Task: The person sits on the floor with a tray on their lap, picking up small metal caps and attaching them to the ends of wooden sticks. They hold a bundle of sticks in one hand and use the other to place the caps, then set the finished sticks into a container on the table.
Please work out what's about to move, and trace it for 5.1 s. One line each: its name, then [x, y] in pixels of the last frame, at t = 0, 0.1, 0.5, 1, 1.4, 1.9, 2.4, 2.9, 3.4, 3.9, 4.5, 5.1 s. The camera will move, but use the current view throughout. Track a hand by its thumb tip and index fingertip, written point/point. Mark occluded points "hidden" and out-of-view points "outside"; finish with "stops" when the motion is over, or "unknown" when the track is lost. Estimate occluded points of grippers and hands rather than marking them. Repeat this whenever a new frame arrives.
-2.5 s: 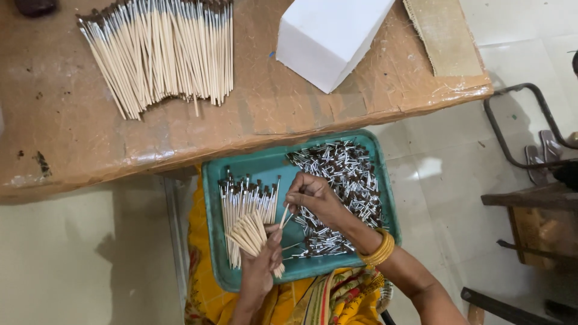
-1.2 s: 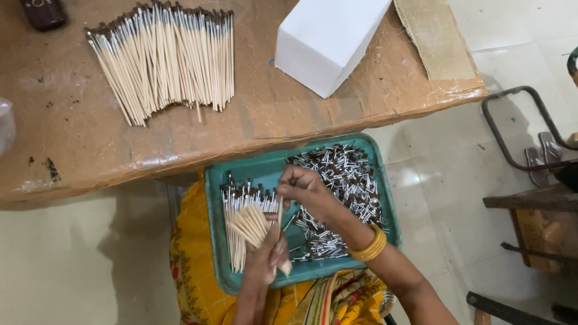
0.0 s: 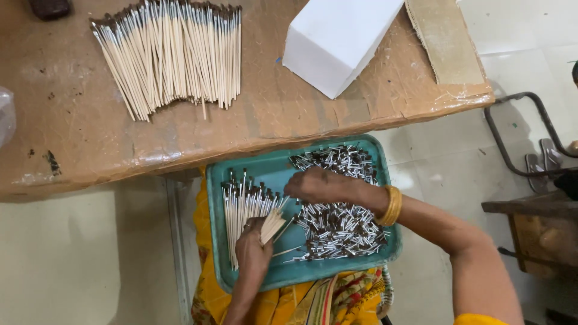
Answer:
bundle of wooden sticks: [269, 229] [264, 230] [262, 233] [263, 239] [272, 230] [247, 234] [260, 244] [240, 238] [253, 241] [257, 244] [244, 236] [251, 237]
metal cap with bristles: hidden hidden [282, 193] [289, 205] [279, 190] [277, 199] hidden hidden hidden hidden hidden hidden
left hand: [268, 237]/[266, 218] [273, 234]/[271, 221] [279, 228]/[283, 228] [285, 232]/[288, 227] [274, 224]/[272, 211] [259, 240]/[261, 231] [259, 254]/[259, 236] [254, 239]/[258, 234] [272, 239]/[275, 231] [261, 243]/[258, 231] [261, 234]/[262, 228] [272, 233]/[272, 228]
right hand: [294, 197]/[291, 192] [288, 195]/[284, 193] [293, 184]/[284, 190] [289, 203]/[293, 202] [274, 184]/[280, 187] [292, 168]/[288, 164] [312, 168]/[303, 161] [304, 172]/[297, 168] [295, 194]/[296, 198] [276, 196]/[280, 194] [283, 186]/[284, 185] [291, 192]/[290, 198]

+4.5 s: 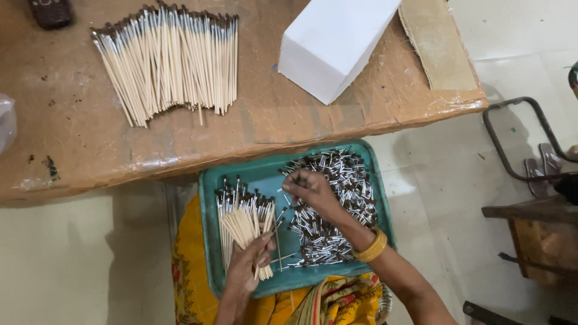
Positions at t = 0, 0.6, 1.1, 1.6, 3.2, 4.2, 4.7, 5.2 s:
bundle of wooden sticks: [247, 238] [254, 239] [254, 242] [254, 238] [286, 234] [251, 232] [260, 229] [270, 226]
metal cap with bristles: [285, 195] [292, 203] [296, 206] [296, 210] hidden hidden hidden hidden
left hand: [264, 236]/[266, 230] [275, 235]/[275, 231] [276, 239]/[276, 238] [278, 239]/[278, 238] [286, 240]/[287, 226] [271, 230]/[267, 219] unknown
right hand: [286, 189]/[287, 189] [295, 195]/[293, 201] [299, 197]/[298, 203] [299, 200]/[299, 206] [340, 286]/[325, 271] [302, 188]/[306, 184] [325, 191]/[320, 190] [311, 196]/[308, 193]

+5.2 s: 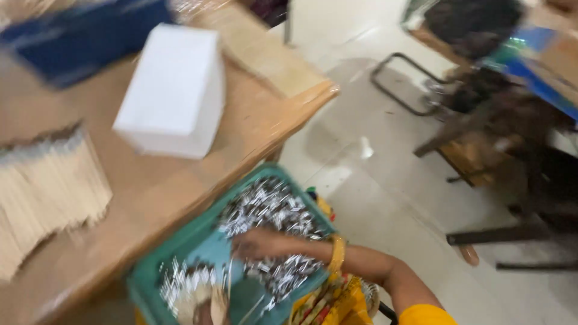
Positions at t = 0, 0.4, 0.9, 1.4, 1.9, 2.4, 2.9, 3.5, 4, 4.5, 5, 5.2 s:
bundle of wooden sticks: [218, 306] [208, 324] [206, 318] [214, 315] [236, 309] [201, 320] [209, 317] [244, 315] outside [207, 318] [211, 318] outside
metal cap with bristles: hidden hidden hidden [228, 261] [234, 275] [219, 263] hidden hidden hidden hidden hidden hidden
left hand: [211, 310]/[209, 304] [220, 318]/[224, 312] [219, 305]/[219, 295] [225, 302]/[230, 290] [235, 312]/[228, 295] [215, 316]/[217, 306] [224, 302]/[227, 291] [239, 314]/[231, 294] [217, 324]/[219, 317] [221, 309]/[225, 302] [217, 322]/[212, 316] outside/[213, 318]
right hand: [237, 255]/[236, 253] [218, 236]/[218, 236] [220, 232]/[221, 228] [227, 249]/[229, 254] [231, 266]/[236, 269] [223, 246]/[220, 241] [224, 249]/[228, 251] [230, 262]/[236, 262] [231, 254]/[220, 251] [219, 255]/[221, 259] [218, 263]/[220, 257] [219, 248]/[213, 242]

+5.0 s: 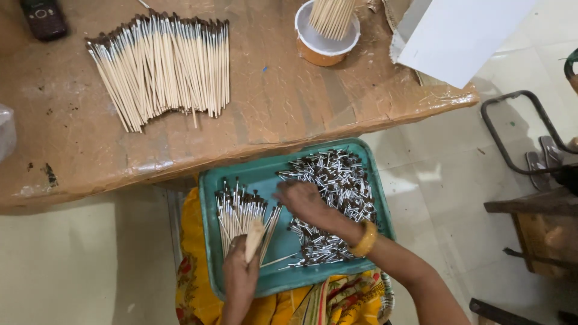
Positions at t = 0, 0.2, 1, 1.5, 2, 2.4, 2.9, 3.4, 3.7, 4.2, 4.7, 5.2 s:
bundle of wooden sticks: [254, 240] [240, 246] [256, 235] [243, 241] [252, 242] [251, 241] [250, 243] [247, 237] [253, 237] [256, 244] [246, 240] [253, 236]
left hand: [258, 246]/[255, 239] [251, 246]/[254, 240] [276, 237]/[277, 229] [254, 243]/[250, 233] [265, 237]/[271, 227] [271, 236]/[273, 230] [256, 251]/[254, 238] [264, 232]/[267, 222] [268, 232]/[272, 224] [256, 253]/[254, 238] [263, 237]/[264, 234] [275, 238]/[276, 232]
right hand: [279, 198]/[281, 194] [282, 186]/[279, 178] [289, 202]/[291, 203] [281, 190]/[279, 180] [289, 194]/[287, 198] [289, 197]/[289, 203] [283, 186]/[285, 183] [286, 183]/[285, 184] [291, 189]/[290, 192] [279, 194]/[282, 191] [286, 179]/[286, 179] [286, 201]/[289, 205]

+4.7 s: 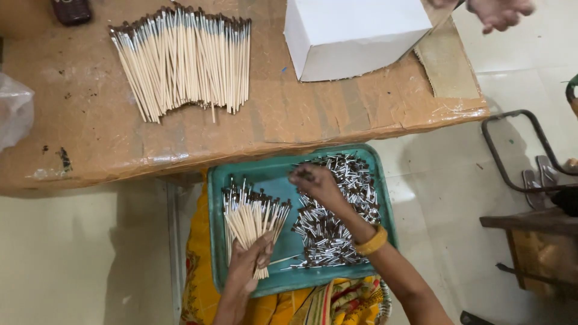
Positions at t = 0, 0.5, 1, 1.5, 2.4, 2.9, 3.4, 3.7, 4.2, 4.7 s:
bundle of wooden sticks: [251, 238] [259, 235] [250, 238] [259, 243] [247, 240] [258, 242] [277, 243] [259, 242] [254, 240] [265, 235]
left hand: [268, 236]/[269, 233] [281, 237]/[281, 232] [256, 244]/[253, 234] [271, 238]/[276, 228] [258, 241]/[261, 236] [273, 235]/[274, 236] [281, 238]/[280, 231] [280, 237]/[280, 233] [258, 246]/[257, 237] [260, 250]/[257, 227]
right hand: [293, 180]/[293, 179] [294, 201]/[296, 205] [302, 189]/[301, 182] [296, 194]/[295, 197] [289, 181]/[283, 176] [297, 193]/[298, 195] [292, 199]/[296, 201] [294, 201]/[297, 203] [299, 192]/[298, 178] [303, 179]/[301, 173]

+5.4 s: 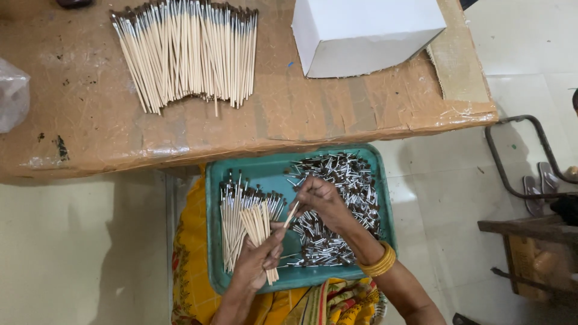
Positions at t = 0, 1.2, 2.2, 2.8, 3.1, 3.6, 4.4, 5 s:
bundle of wooden sticks: [261, 239] [255, 236] [262, 238] [255, 237] [258, 234] [249, 235] [253, 235] [269, 232]
left hand: [280, 234]/[284, 227] [271, 232]/[277, 223] [259, 245]/[258, 226] [270, 231]/[274, 222] [277, 239]/[277, 226] [257, 243]/[258, 234] [269, 232]/[270, 222] [278, 241]/[278, 230]
right hand: [301, 193]/[302, 196] [297, 189]/[295, 189] [287, 191]/[283, 192] [294, 186]/[292, 189] [292, 202]/[292, 205] [287, 186]/[285, 177] [287, 182]/[288, 180] [293, 202]/[293, 208]

